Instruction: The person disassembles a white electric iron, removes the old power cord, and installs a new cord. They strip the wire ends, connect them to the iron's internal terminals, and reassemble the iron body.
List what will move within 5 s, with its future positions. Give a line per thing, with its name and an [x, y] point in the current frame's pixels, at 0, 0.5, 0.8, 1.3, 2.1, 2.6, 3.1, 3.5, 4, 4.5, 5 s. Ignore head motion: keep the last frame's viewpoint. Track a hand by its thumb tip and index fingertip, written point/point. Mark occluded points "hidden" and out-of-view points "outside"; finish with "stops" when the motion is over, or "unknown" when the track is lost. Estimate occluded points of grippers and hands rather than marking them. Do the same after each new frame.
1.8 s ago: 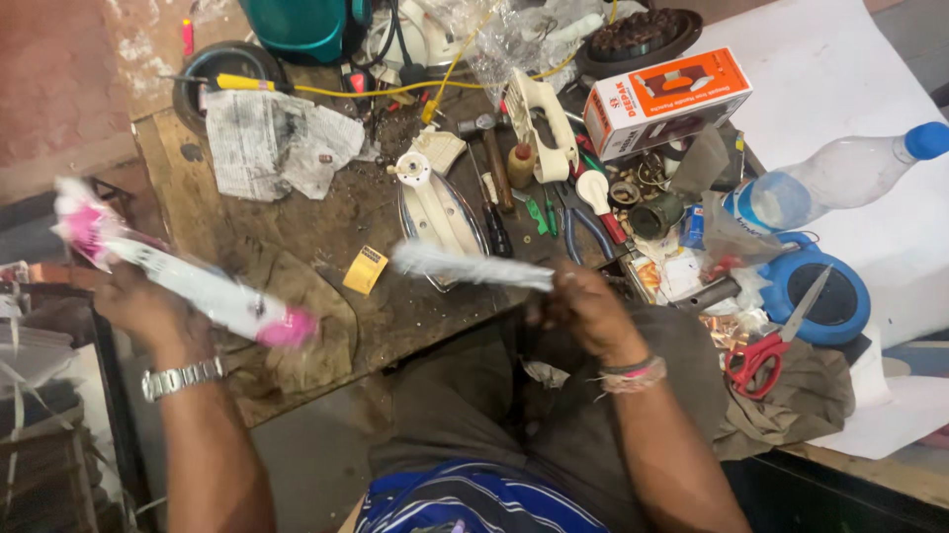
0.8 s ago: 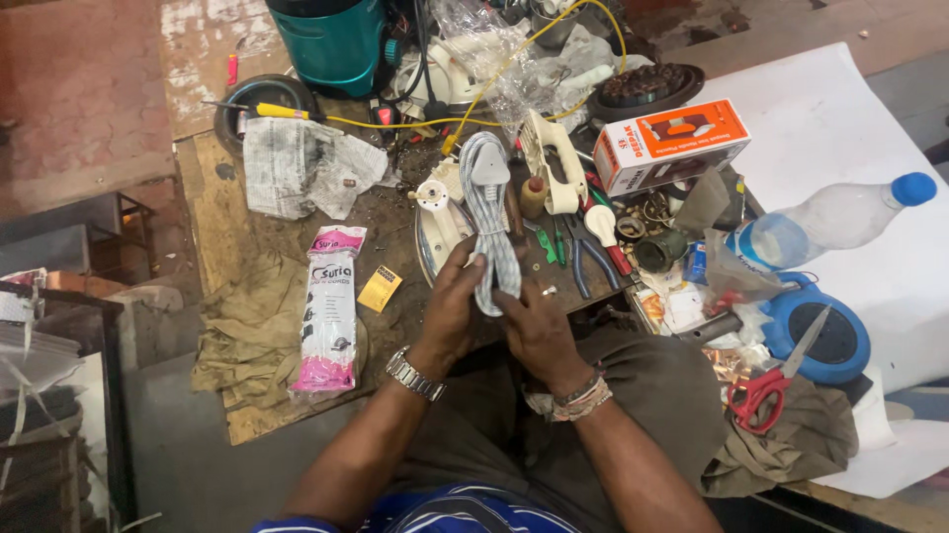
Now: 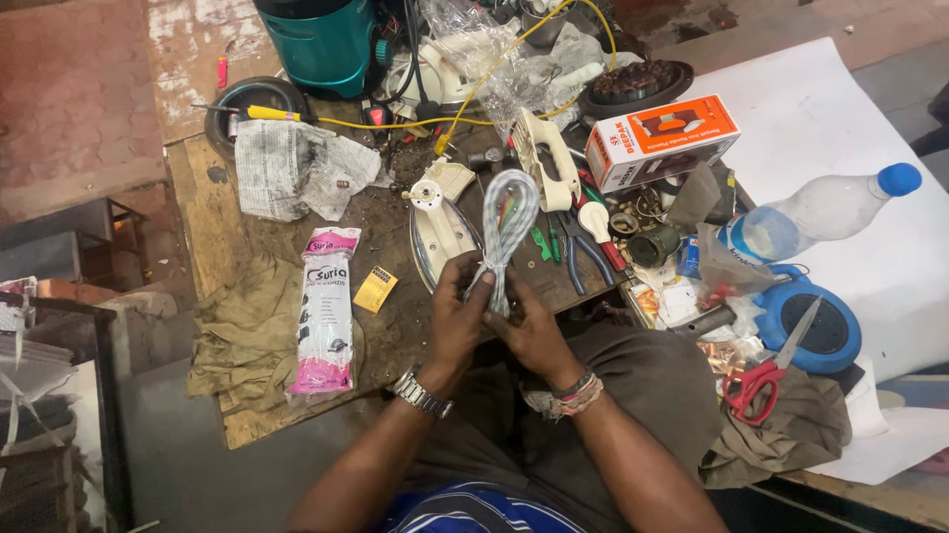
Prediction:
white braided power cord with plug: [501, 244] [503, 240] [503, 240] [491, 252] [494, 217] [501, 196] [496, 210] [498, 211] [494, 205] [489, 204] [480, 200]
thin white twist tie: [494, 265] [504, 249] [501, 250] [495, 252] hidden hidden [499, 223] [500, 221] stops
left hand: [493, 278]/[485, 253] [503, 273]/[488, 242] [506, 271]/[501, 249] [478, 253]/[504, 247] [494, 206]/[505, 209] [493, 203]/[494, 193] [491, 209]/[499, 209] [496, 211]/[503, 208] [493, 207]/[499, 202] [486, 202]/[494, 196] [473, 199]/[485, 197]
right hand: [488, 316]/[501, 268] [506, 289]/[501, 257] [508, 290]/[502, 262] [509, 287]/[486, 287] [525, 228]/[519, 215] [512, 208]/[508, 229] [516, 221]/[507, 239] [510, 231]/[512, 222] [519, 224]/[518, 216] [505, 242]/[512, 234] [521, 241]/[526, 239]

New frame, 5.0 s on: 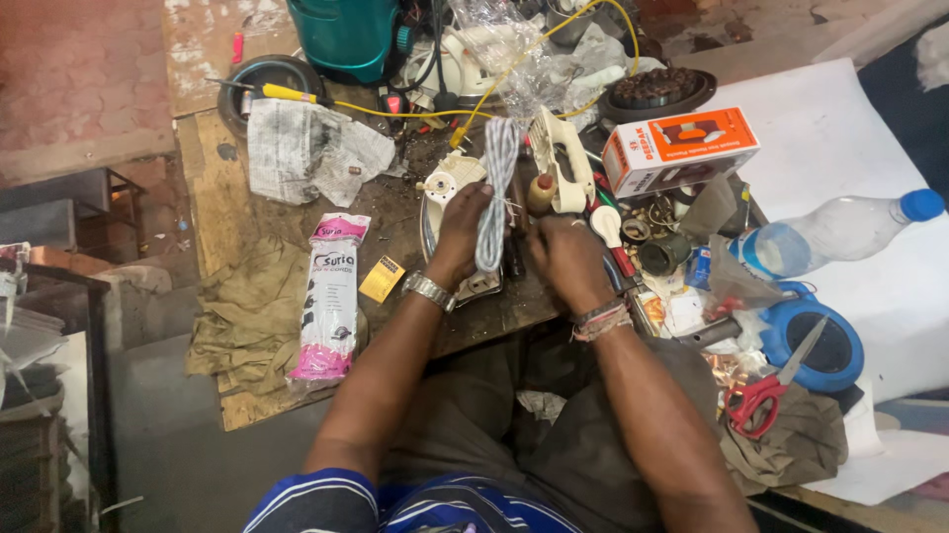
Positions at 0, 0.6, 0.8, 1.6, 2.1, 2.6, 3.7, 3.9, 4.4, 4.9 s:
white braided power cord with plug: [495, 192] [513, 201] [513, 202] [500, 201] [303, 236] [350, 235] [635, 196] [617, 209] [471, 278] [481, 275]
thin white twist tie: [515, 207] [528, 218] [530, 214] [539, 200] [454, 324] hidden [405, 253] [405, 253] [405, 253] hidden
left hand: [488, 191]/[499, 190] [513, 208]/[517, 199] [514, 203]/[517, 197] [485, 200]/[503, 193] [295, 241]/[303, 231] [350, 253]/[343, 230] [156, 220]/[156, 207] [184, 236]/[188, 223] [371, 271]/[356, 253] [428, 269]/[423, 267]
right hand: [533, 237]/[539, 235] [536, 218]/[533, 218] [528, 240]/[526, 225] [570, 204]/[567, 208] [520, 269]/[517, 265] [471, 281]/[467, 273] [652, 193]/[653, 174] [624, 209]/[623, 181] [467, 282]/[469, 257] [479, 280]/[481, 254]

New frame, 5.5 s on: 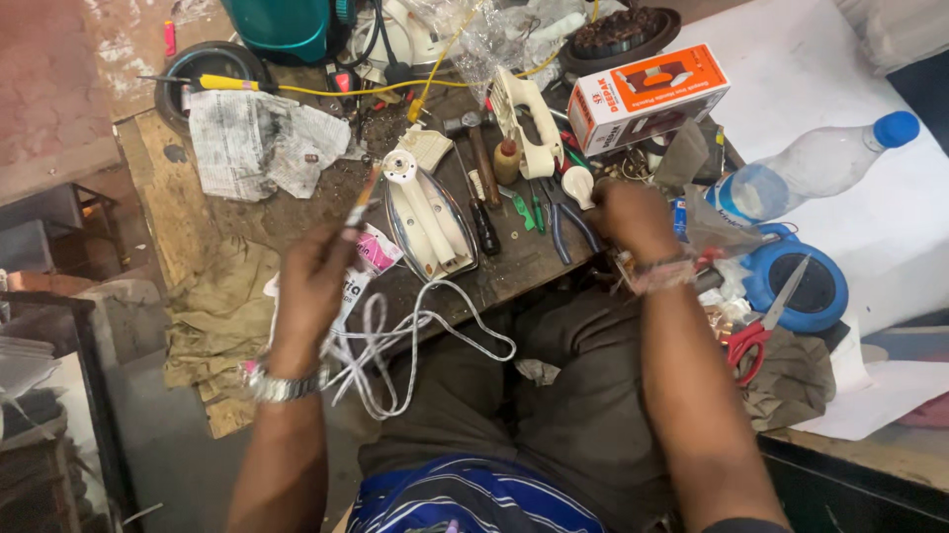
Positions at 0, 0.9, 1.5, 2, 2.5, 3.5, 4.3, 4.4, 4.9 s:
white braided power cord with plug: [393, 333] [426, 326] stops
small roll of black tape: [585, 201] [530, 210] [496, 190] [494, 205] [528, 200] [499, 225] [500, 222] stops
left hand: [352, 232]/[358, 234] [465, 206]/[468, 204] [478, 212]/[477, 204] [479, 208]/[467, 192] [463, 197]/[455, 186] [461, 216]/[464, 191] [476, 206]/[471, 197] [475, 202]/[469, 193] [489, 219]/[480, 202]
right hand: [584, 220]/[586, 204] [534, 206]/[529, 196] [518, 205]/[504, 188] [495, 220]/[492, 207] [515, 196]/[524, 188] [492, 227]/[492, 218] [493, 229]/[501, 218] [494, 229]/[500, 218] [498, 210]/[496, 189]

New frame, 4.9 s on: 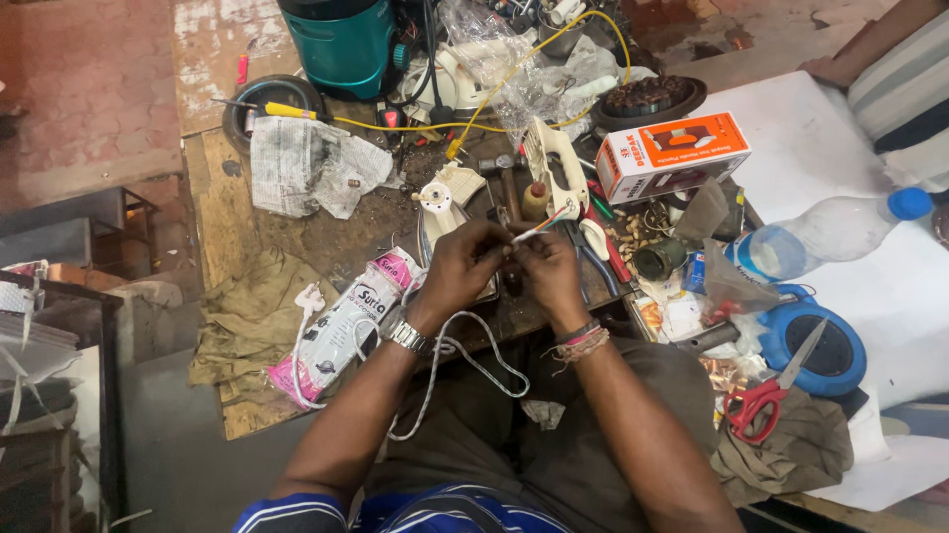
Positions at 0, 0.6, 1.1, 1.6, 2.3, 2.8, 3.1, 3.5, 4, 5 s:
small roll of black tape: [519, 252] [524, 240] [507, 230] [508, 233] [520, 243] [522, 245] [520, 249] [518, 238] [574, 226] [566, 238]
left hand: [506, 252]/[498, 236] [499, 249]/[486, 199] [504, 250]/[499, 229] [494, 238]/[491, 235] [500, 242]/[489, 235] [512, 272]/[503, 269] [520, 289]/[516, 281] [502, 251]/[498, 244] [501, 244]/[494, 235] [509, 257]/[504, 249]
right hand: [514, 245]/[513, 226] [521, 247]/[528, 243] [519, 250]/[527, 218] [516, 252]/[517, 222] [506, 249]/[513, 239] [531, 242]/[541, 220] [521, 248]/[527, 216] [533, 255]/[537, 221] [554, 219]/[562, 211] [537, 237]/[553, 212]

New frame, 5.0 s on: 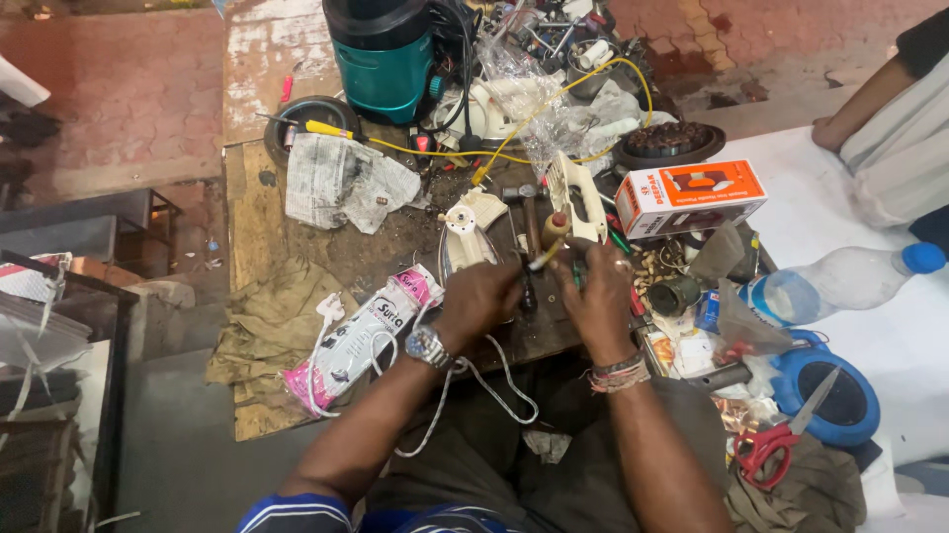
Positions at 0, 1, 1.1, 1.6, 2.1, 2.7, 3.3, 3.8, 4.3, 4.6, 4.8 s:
small roll of black tape: [578, 266] [569, 265] [525, 270] [533, 261] [531, 275] [544, 277] [527, 283] [526, 269] [577, 265] [531, 287] [522, 274]
left hand: [523, 281]/[518, 273] [524, 292]/[518, 292] [529, 301]/[525, 298] [517, 266]/[514, 262] [528, 299]/[529, 293] [509, 268]/[510, 265] [530, 319]/[523, 316] [518, 312]/[517, 305] [516, 290]/[508, 284] [529, 323]/[524, 318] [522, 305]/[515, 301]
right hand: [551, 264]/[567, 240] [556, 262]/[566, 244] [541, 268]/[556, 245] [545, 269]/[558, 246] [535, 273]/[551, 249] [544, 271]/[546, 253] [521, 282]/[536, 251] [529, 273]/[549, 244] [558, 258]/[566, 246] [527, 286]/[539, 257] [532, 277]/[552, 247]

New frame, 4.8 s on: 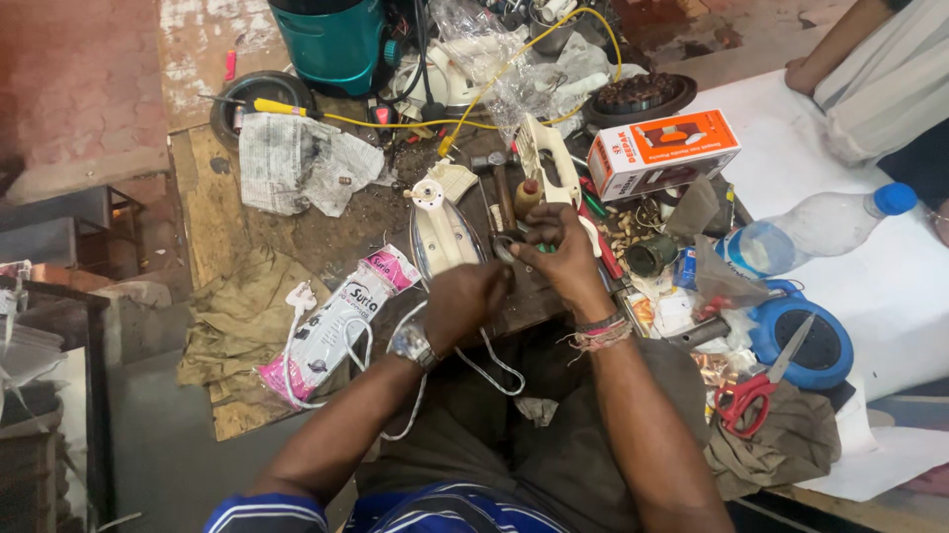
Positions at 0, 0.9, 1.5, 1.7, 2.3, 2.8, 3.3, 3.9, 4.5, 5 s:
white braided power cord with plug: [439, 348] [442, 353] [442, 352] [442, 351] [439, 351] [437, 351] [426, 363] [434, 352] [437, 353] [443, 357]
small roll of black tape: [504, 246] [521, 264] [524, 240] [526, 243] [520, 241] [518, 253] [488, 313] [625, 215] [623, 235] [623, 235]
left hand: [506, 277]/[498, 273] [497, 246]/[503, 255] [505, 245]/[516, 251] [503, 242]/[511, 247] [497, 236]/[499, 231] [496, 247]/[494, 237] [430, 218]/[422, 215] [465, 248]/[448, 258] [505, 265]/[493, 266] [505, 249]/[494, 257]
right hand: [514, 248]/[533, 216] [536, 246]/[529, 204] [536, 258]/[531, 213] [516, 251]/[529, 207] [510, 255]/[536, 192] [506, 258]/[506, 243] [475, 312]/[468, 298] [609, 215]/[620, 211] [531, 246]/[519, 238] [531, 238]/[522, 238]

